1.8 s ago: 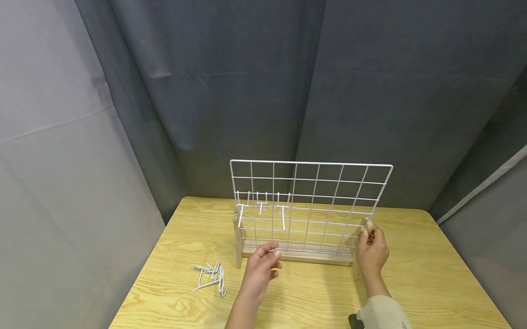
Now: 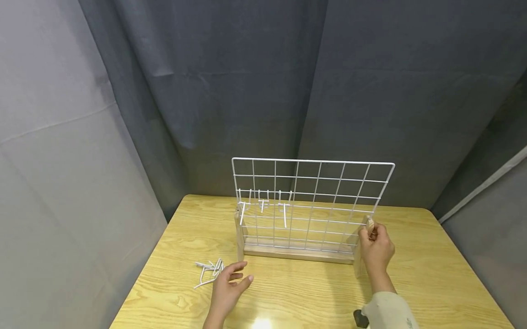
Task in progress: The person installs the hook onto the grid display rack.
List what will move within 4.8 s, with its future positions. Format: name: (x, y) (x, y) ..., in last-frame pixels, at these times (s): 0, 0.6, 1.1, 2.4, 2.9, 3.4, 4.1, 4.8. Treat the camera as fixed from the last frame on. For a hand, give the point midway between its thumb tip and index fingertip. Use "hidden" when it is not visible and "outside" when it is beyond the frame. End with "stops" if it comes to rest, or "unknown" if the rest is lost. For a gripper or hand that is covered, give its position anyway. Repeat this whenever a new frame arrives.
long white wire hook: (209, 281) (209, 281) (209, 281) (209, 281) (218, 280) (219, 280) (227, 280) (228, 279)
left hand: (258, 267) (244, 270) (234, 272) (215, 278) (210, 284) (211, 286) (226, 294) (232, 285)

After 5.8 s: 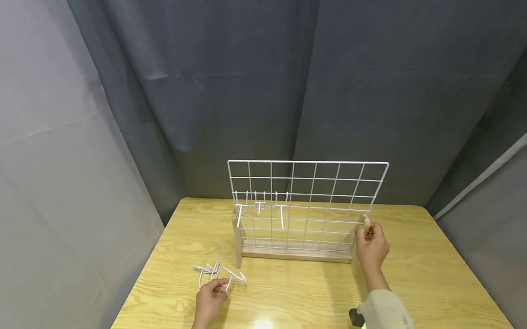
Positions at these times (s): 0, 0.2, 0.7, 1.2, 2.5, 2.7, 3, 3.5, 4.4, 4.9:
long white wire hook: (231, 279) (235, 275) (250, 270) (266, 259) (290, 236) (293, 233) (299, 228) (311, 219) (303, 208) (301, 208)
left hand: (236, 285) (241, 282) (257, 277) (274, 265) (299, 242) (302, 238) (308, 234) (321, 224) (313, 210) (310, 212)

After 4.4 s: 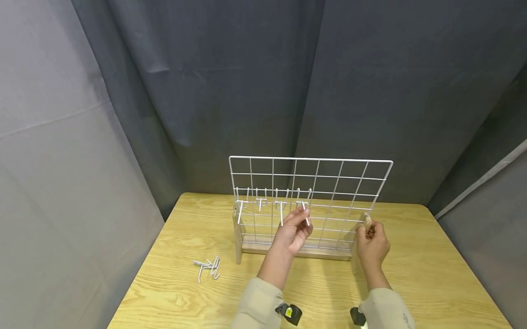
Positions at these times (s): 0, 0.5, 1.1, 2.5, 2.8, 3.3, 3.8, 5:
left hand: (314, 208) (311, 209) (307, 222) (272, 247) (260, 251) (245, 258) (229, 261) (212, 266)

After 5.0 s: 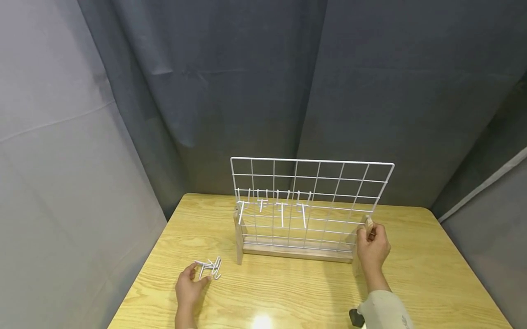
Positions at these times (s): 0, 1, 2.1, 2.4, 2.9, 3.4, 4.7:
short white wire hook: (203, 266) (204, 266) (218, 261) (233, 257) (254, 251) (275, 250) (315, 231)
left hand: (212, 267) (210, 268) (231, 263) (246, 259) (266, 255) (286, 254) (323, 236)

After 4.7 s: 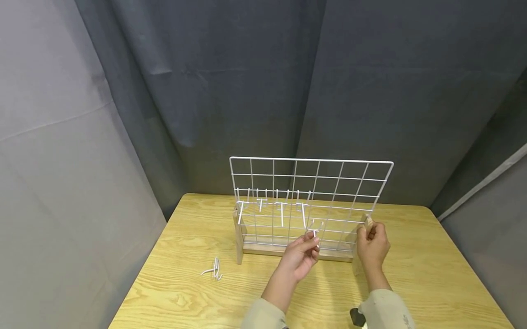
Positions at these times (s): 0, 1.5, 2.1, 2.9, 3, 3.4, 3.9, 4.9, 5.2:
short white wire hook: (315, 230) (324, 200) stops
left hand: (323, 235) (333, 204) (329, 206) (308, 233) (302, 235) (285, 243) (274, 253) (246, 266) (238, 266)

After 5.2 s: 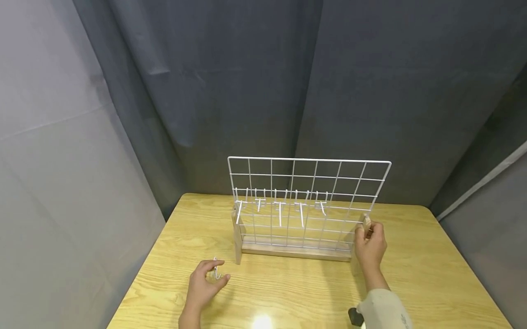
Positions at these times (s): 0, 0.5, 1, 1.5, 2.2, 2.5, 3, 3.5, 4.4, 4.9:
short white wire hook: (215, 269) (215, 269) (215, 269) (214, 269) (213, 268) (212, 269) (216, 274) (230, 270) (268, 261) (289, 253)
left hand: (236, 266) (224, 265) (218, 268) (214, 271) (219, 271) (219, 271) (222, 276) (237, 274) (276, 264) (299, 257)

